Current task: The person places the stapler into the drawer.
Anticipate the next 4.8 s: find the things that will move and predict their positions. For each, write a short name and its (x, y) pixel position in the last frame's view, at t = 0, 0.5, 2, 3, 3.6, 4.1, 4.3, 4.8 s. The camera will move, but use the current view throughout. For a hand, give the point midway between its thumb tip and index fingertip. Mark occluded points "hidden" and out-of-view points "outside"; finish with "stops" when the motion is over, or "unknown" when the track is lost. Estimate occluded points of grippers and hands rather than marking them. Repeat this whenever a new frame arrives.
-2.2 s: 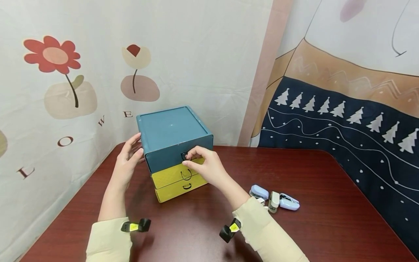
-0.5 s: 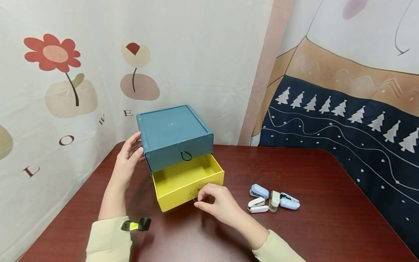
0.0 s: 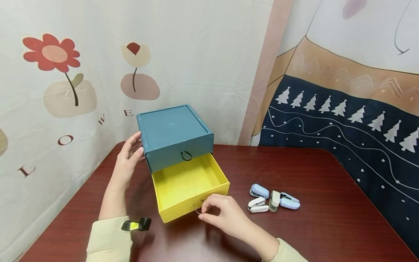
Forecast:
light blue mini stapler: (259, 191) (259, 191) (258, 190) (259, 184) (250, 174) (239, 170) (230, 169) (212, 169)
right hand: (195, 216) (201, 214) (251, 187) (251, 181) (242, 171) (230, 167) (222, 167) (204, 167)

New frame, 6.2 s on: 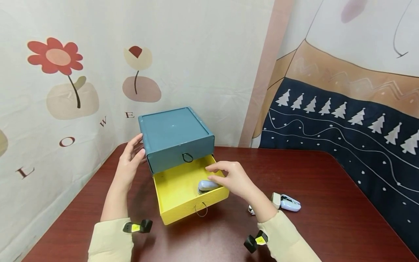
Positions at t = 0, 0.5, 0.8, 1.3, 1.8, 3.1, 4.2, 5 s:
white mini stapler: (251, 210) (251, 210) (251, 210) (251, 210) (259, 207) (258, 203) (243, 178) (219, 166)
right hand: (201, 174) (215, 179) (227, 184) (238, 198) (246, 205) (247, 203) (232, 179) (208, 167)

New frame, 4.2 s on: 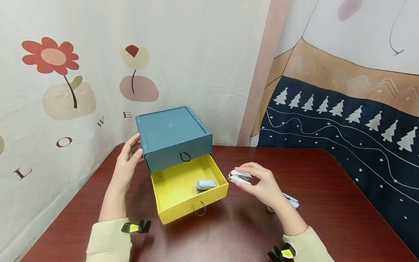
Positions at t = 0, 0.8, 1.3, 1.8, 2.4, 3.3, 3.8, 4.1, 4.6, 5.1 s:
white mini stapler: (240, 177) (216, 165) (208, 163) (206, 168) (206, 172) (203, 179) stops
right hand: (230, 178) (206, 166) (198, 164) (195, 168) (196, 173) (215, 170) (234, 177) (245, 184) (258, 191) (266, 196)

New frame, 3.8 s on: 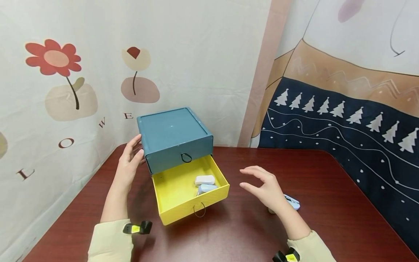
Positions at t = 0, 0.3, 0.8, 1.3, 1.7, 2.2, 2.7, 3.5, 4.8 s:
cream white mini stapler: (271, 211) (271, 211) (271, 211) (271, 211) (273, 203) (273, 203) (269, 199) (245, 185) (186, 185)
right hand: (235, 178) (246, 185) (259, 191) (267, 197) (269, 199) (267, 200) (262, 196) (238, 184) (177, 184)

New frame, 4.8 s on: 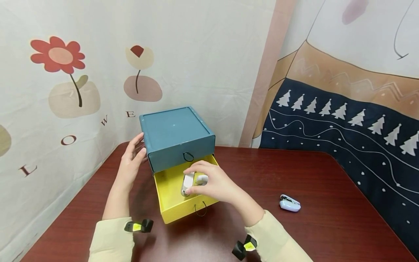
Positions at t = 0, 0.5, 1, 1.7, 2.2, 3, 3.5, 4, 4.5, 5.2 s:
yellow drawer with loop handle: (191, 190) (191, 190) (191, 190) (191, 190) (192, 189) (186, 175) (185, 171) stops
yellow drawer with loop handle: hidden hidden hidden hidden hidden (177, 192) (177, 192) (183, 187) (188, 192) (191, 200)
right hand: (179, 183) (178, 188) (180, 184) (193, 205) (196, 219) (184, 185) (184, 179) (183, 197) (190, 208) (197, 225)

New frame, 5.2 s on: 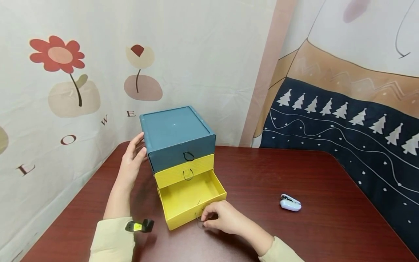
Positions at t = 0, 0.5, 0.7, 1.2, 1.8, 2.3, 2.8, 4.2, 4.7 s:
light blue mini stapler: (291, 203) (291, 203) (291, 203) (291, 203) (291, 203) (287, 205) (256, 193) (208, 189) (205, 193)
right hand: (198, 225) (218, 212) (234, 206) (266, 200) (279, 202) (274, 202) (243, 192) (197, 189) (199, 190)

